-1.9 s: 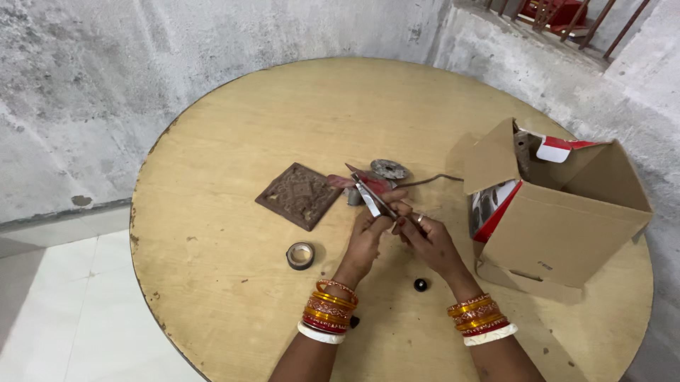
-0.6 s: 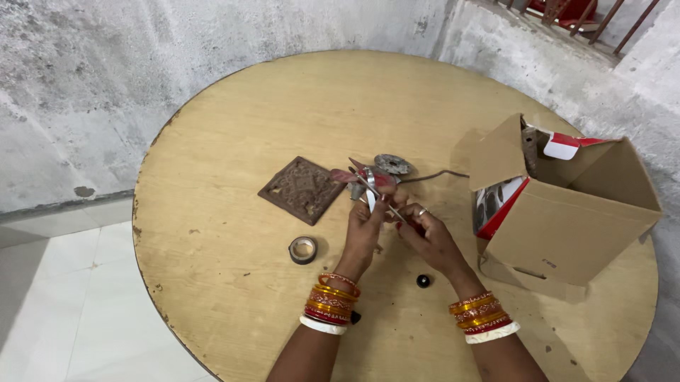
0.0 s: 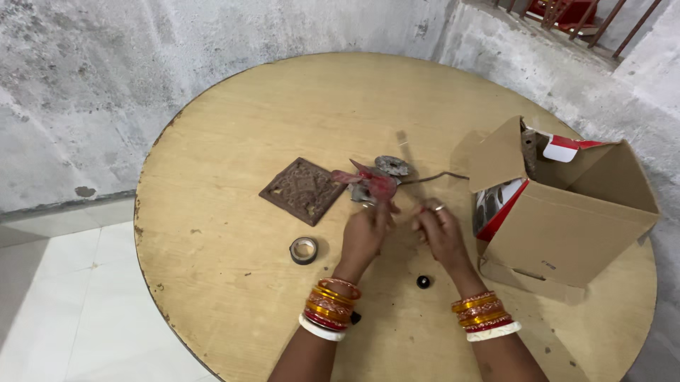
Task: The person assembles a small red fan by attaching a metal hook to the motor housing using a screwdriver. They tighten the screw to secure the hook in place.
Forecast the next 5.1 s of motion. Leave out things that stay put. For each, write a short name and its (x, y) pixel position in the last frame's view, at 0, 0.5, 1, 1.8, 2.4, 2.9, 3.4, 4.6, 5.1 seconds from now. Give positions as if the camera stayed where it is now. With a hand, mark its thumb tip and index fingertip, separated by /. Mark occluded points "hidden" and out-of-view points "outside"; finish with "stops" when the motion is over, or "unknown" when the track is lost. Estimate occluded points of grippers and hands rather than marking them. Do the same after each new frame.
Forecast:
red-handled screwdriver: (413, 175) (415, 172) (413, 174) (450, 194) (431, 173) (429, 159) (408, 209) (404, 222) (402, 221)
shiny metal hook: (379, 212) (388, 217) (387, 226) (374, 240) stops
left hand: (382, 209)/(391, 220) (402, 237)/(384, 237) (396, 238)/(388, 223) (434, 236)/(418, 225) (420, 211)/(408, 214) (393, 205)/(390, 210) (385, 211)/(378, 205) (380, 226)/(377, 222) (381, 225)/(376, 217)
right hand: (422, 210)/(416, 216) (424, 208)/(417, 215) (423, 208)/(415, 215) (461, 192)/(447, 190) (438, 159)/(427, 167) (435, 137)/(421, 137) (406, 215)/(399, 200) (403, 224)/(406, 219) (399, 224)/(402, 216)

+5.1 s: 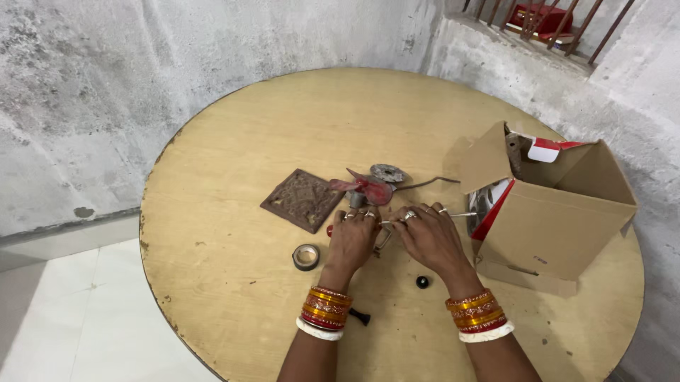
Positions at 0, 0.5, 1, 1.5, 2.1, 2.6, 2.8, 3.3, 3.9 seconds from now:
red-handled screwdriver: (398, 222) (406, 197) (452, 226) (448, 225) (414, 197) (422, 201) (443, 196) (433, 205) (430, 215)
shiny metal hook: (374, 236) (374, 236) (374, 236) (374, 236) (374, 236) (382, 231) (386, 229) (394, 225) (345, 203)
left hand: (378, 226)/(373, 219) (393, 224)/(383, 224) (437, 253)/(416, 265) (414, 221)/(412, 261) (394, 209)/(403, 232) (404, 233)/(394, 203) (388, 222)/(385, 217) (390, 223)/(389, 216) (333, 198)/(350, 201)
right hand: (396, 223)/(398, 216) (427, 200)/(435, 197) (516, 185)/(489, 217) (494, 183)/(474, 215) (431, 194)/(425, 190) (418, 201)/(409, 201) (441, 195)/(427, 194) (429, 204)/(421, 205) (420, 211)/(414, 214)

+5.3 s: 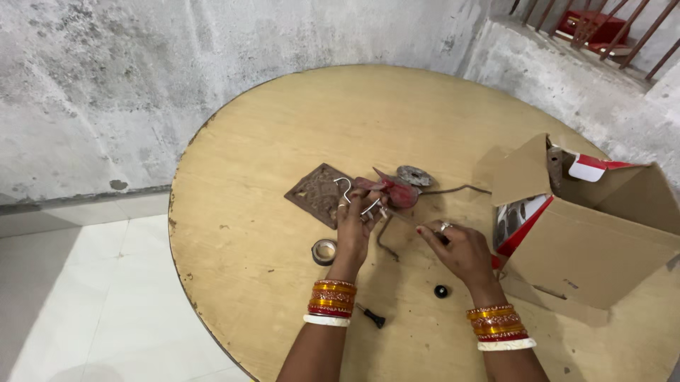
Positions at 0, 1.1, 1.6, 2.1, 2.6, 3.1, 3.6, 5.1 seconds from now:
shiny metal hook: (353, 198) (363, 197) (371, 196) (359, 209) (356, 208) (362, 209) (352, 204) (358, 210)
left hand: (356, 197)/(363, 193) (358, 192)/(369, 180) (360, 189)/(366, 173) (344, 196)/(356, 178) (344, 194)/(352, 172) (359, 194)/(368, 170) (344, 190)/(351, 167) (354, 192)/(370, 172)
right hand: (420, 231)/(428, 225) (431, 224)/(435, 222) (416, 234)/(423, 232) (413, 241)/(419, 237) (412, 241)/(418, 236) (414, 239)/(431, 245) (418, 237)/(426, 235) (410, 241)/(421, 240)

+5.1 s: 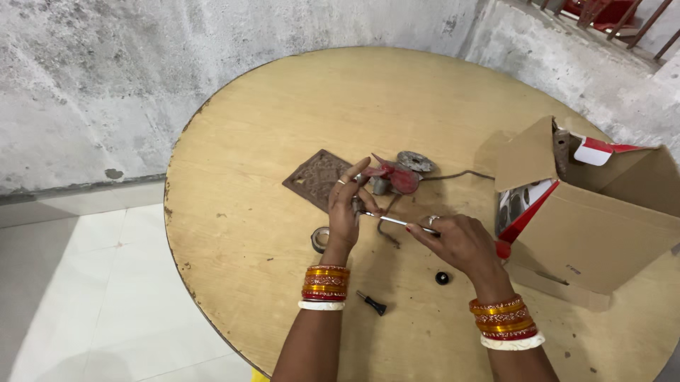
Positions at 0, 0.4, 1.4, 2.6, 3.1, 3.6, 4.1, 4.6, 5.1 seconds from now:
red-handled screwdriver: (435, 232) (435, 233) (428, 235) (423, 246) (425, 240) (417, 239) (429, 242) (434, 247) (436, 248)
shiny metal hook: (358, 198) (359, 198) (352, 191) (353, 199) (349, 199) (344, 198) (363, 200) stops
left hand: (353, 181)/(370, 160) (358, 181)/(372, 161) (346, 173)/(361, 150) (350, 183)/(367, 166) (345, 183)/(357, 163) (336, 176)/(344, 153) (357, 183)/(366, 162) stops
right hand: (411, 230)/(422, 229) (409, 228)/(416, 226) (402, 229)/(408, 232) (396, 234)/(391, 238) (395, 232)/(408, 242) (398, 228)/(404, 230) (394, 225)/(388, 208) (393, 229)/(391, 219) (393, 230)/(403, 238)

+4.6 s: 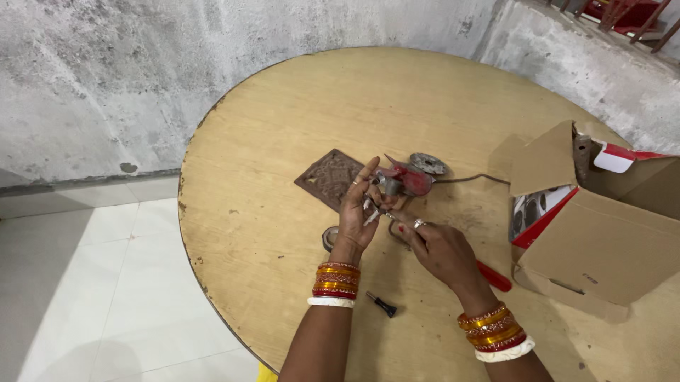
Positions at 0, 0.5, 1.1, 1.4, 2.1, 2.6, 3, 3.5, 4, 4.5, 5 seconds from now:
red-handled screwdriver: (445, 248) (447, 250) (451, 253) (451, 248) (444, 239) (458, 235) (464, 231) (469, 225) (464, 223) (465, 237) (472, 237)
shiny metal hook: (374, 202) (374, 202) (376, 201) (377, 206) (377, 203) (411, 200) (419, 202) (423, 204) (411, 195) (396, 191) (398, 192)
small red fan blade: (406, 178) (406, 178) (406, 178) (406, 187) (396, 191) (398, 186) stops
left hand: (367, 182)/(377, 160) (366, 182)/(376, 161) (372, 182)/(385, 166) (374, 186)/(387, 171) (373, 180)/(383, 159) (401, 191)/(409, 172) (410, 194)/(423, 182) (413, 198)/(426, 185) (398, 187)/(408, 178) (384, 181)/(391, 174) (385, 184)/(393, 177)
right hand: (404, 230)/(401, 220) (404, 230)/(413, 238) (402, 232)/(398, 229) (403, 236)/(399, 231) (403, 237)/(406, 222) (420, 213)/(421, 204) (432, 206)/(430, 209) (439, 205)/(431, 208) (437, 206)/(436, 198) (420, 216)/(422, 205) (420, 217)/(421, 205)

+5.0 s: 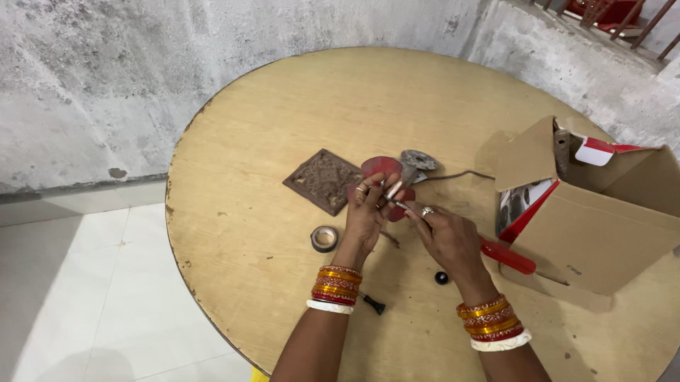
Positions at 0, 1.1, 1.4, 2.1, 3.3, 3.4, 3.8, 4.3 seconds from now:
red-handled screwdriver: (461, 233) (462, 245) (454, 253) (451, 253) (443, 249) (442, 245) (449, 250) (451, 247)
shiny metal hook: (389, 191) (384, 190) (380, 193) (378, 195) (374, 197) (373, 196) (370, 197) (366, 197)
left hand: (376, 184)/(383, 176) (384, 188)/(384, 181) (385, 189)/(382, 184) (359, 191)/(370, 182) (356, 194)/(370, 181) (358, 192)/(372, 179) (350, 192)/(362, 183) (346, 193)/(358, 181)
right hand: (410, 215)/(411, 203) (405, 215)/(412, 209) (402, 217)/(405, 204) (399, 218)/(402, 203) (395, 218)/(394, 198) (398, 218)/(394, 199) (397, 218)/(399, 198) (397, 217)/(396, 203)

